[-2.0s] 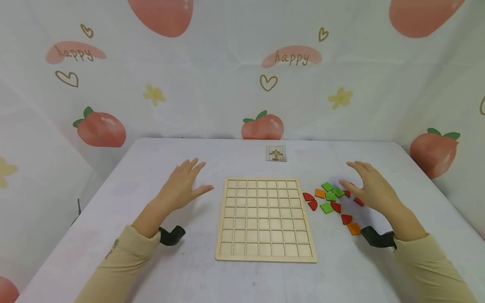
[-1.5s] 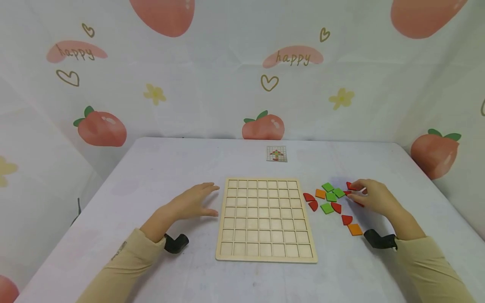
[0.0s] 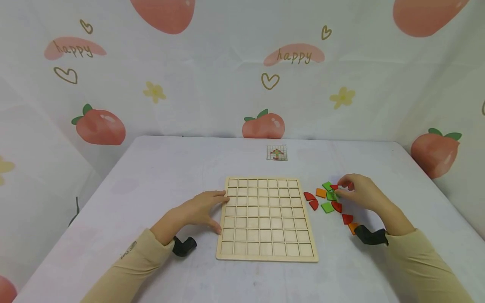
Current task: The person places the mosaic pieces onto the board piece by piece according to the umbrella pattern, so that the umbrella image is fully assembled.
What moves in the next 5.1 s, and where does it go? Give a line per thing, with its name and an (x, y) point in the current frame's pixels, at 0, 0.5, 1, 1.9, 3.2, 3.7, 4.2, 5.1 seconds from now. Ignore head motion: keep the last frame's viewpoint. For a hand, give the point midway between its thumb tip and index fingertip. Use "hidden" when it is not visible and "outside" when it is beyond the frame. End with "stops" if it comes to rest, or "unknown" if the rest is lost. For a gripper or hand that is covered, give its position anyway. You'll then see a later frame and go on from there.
red triangle tile: (335, 187) (298, 191) (272, 194) (263, 193) stops
right hand: (336, 191) (300, 194) (273, 196) (263, 194) (263, 195) (285, 186) (305, 194) (305, 198)

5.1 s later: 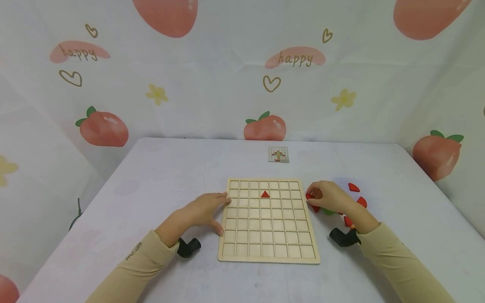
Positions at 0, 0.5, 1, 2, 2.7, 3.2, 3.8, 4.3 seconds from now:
red quarter-circle tile: (310, 196) (299, 196) (282, 199) (275, 201) stops
right hand: (306, 200) (295, 201) (278, 204) (270, 205) (292, 196) (310, 205) stops

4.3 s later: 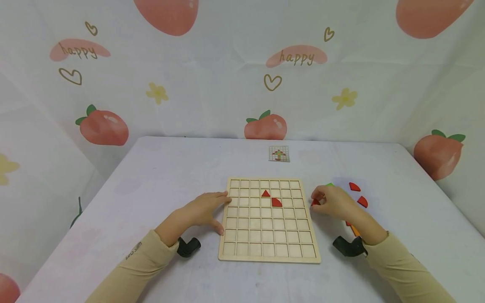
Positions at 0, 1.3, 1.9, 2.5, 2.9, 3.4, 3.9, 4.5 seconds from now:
red quarter-circle tile: (314, 202) (289, 212) stops
green square tile: (330, 209) (330, 209) (330, 209) (330, 209) (330, 209) (329, 209) (329, 209) (304, 209)
right hand: (312, 207) (284, 216) (284, 216) (312, 196) (327, 206) (328, 214) (327, 213) (303, 212)

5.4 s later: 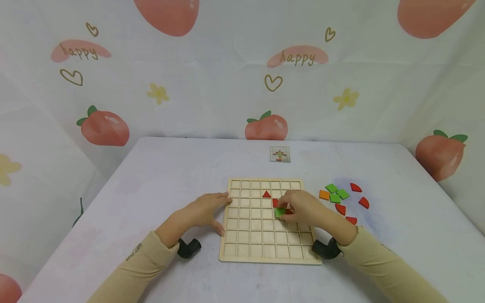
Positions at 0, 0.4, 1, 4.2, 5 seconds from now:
green square tile: (335, 198) (335, 198) (335, 198) (287, 202) (269, 203)
right hand: (277, 217) (276, 217) (279, 214) (285, 205) (267, 207)

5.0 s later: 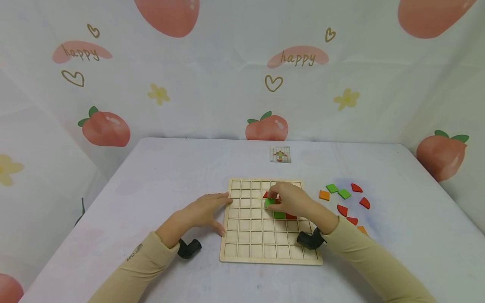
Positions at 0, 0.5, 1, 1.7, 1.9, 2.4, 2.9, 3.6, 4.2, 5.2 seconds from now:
orange square tile: (324, 195) (324, 195) (324, 195) (324, 195) (324, 195) (324, 195) (323, 194) (323, 194) (309, 194) (275, 210)
right hand: (267, 207) (264, 206) (263, 206) (267, 203) (279, 197) (312, 192) (323, 197) (323, 198) (308, 197) (273, 213)

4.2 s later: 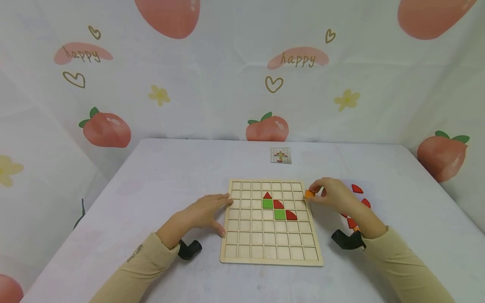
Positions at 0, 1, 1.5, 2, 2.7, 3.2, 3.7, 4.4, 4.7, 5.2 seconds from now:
orange square tile: (309, 194) (275, 210) (269, 214) stops
right hand: (308, 198) (274, 214) (267, 218) (266, 218) (266, 218) (284, 203) (316, 189) (333, 191) stops

